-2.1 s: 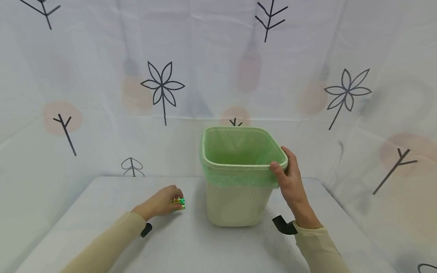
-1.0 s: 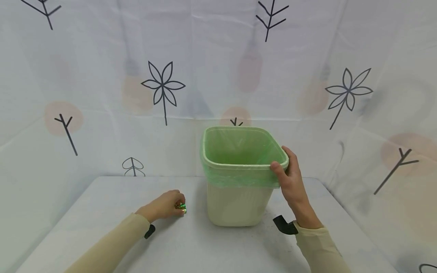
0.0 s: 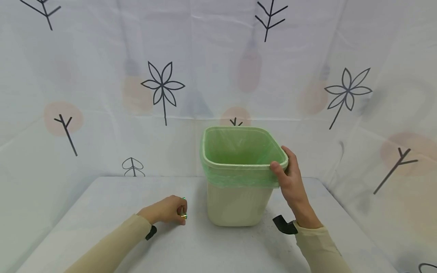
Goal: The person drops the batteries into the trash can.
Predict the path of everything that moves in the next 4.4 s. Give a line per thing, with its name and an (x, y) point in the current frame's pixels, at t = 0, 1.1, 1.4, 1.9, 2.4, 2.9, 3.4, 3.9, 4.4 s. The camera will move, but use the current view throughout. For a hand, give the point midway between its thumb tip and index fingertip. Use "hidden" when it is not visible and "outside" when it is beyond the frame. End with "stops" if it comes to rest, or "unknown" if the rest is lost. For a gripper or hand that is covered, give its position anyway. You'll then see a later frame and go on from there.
green and gold AA battery: (181, 217) (179, 202) (176, 190) (180, 165) (199, 133) (233, 132) (235, 142) (237, 152) hidden
left hand: (190, 220) (188, 207) (185, 196) (188, 170) (207, 138) (240, 136) (243, 146) (244, 156) (248, 159)

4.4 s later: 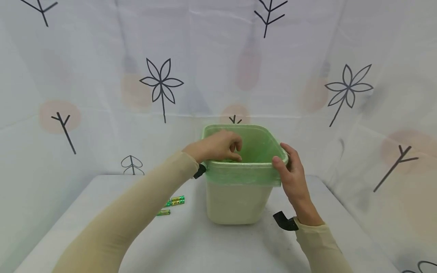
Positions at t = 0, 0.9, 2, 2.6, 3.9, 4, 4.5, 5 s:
green and gold AA battery: (163, 212) (163, 212) (163, 212) (164, 209) (165, 216) (165, 216) (165, 211) (166, 183)
left hand: (246, 157) (228, 145) (178, 190) (174, 212) (173, 220) (173, 220) (173, 215) (173, 188)

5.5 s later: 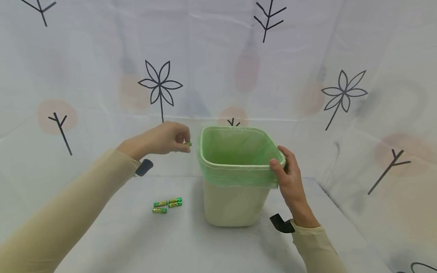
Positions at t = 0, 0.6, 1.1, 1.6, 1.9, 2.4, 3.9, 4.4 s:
green and gold AA battery: (186, 144) (227, 144) (231, 150) (233, 152) hidden hidden hidden hidden
left hand: (194, 150) (235, 148) (240, 154) (241, 157) (241, 156) (234, 148) (172, 210) (170, 215)

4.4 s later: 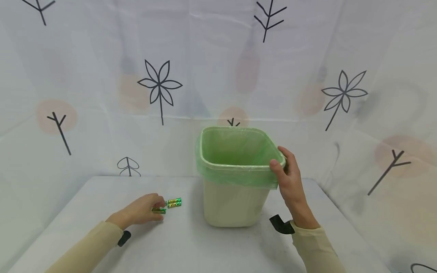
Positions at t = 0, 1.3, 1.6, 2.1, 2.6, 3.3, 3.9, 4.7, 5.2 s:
green and gold AA battery: (159, 211) (165, 217) (167, 208) (177, 157) (215, 135) (236, 147) (235, 163) hidden hidden
left hand: (169, 215) (174, 221) (177, 211) (186, 160) (223, 140) (243, 151) (244, 154) (229, 141) (194, 150)

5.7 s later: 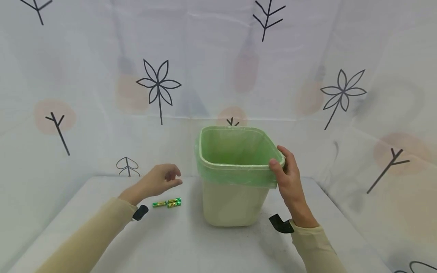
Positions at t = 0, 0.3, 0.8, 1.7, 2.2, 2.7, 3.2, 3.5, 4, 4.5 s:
green and gold AA battery: (174, 204) (174, 204) (174, 203) (180, 212) (182, 215) (180, 213) (172, 174) (180, 142) (220, 140) (235, 150)
left hand: (187, 182) (186, 195) (182, 206) (188, 215) (190, 219) (188, 216) (179, 177) (187, 147) (227, 143) (242, 153)

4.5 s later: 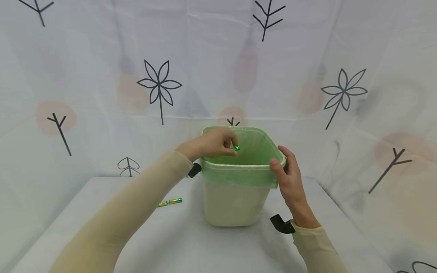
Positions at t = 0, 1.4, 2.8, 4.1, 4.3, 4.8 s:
left hand: (242, 152) (243, 147) (177, 196) (171, 208) (171, 210) (172, 214)

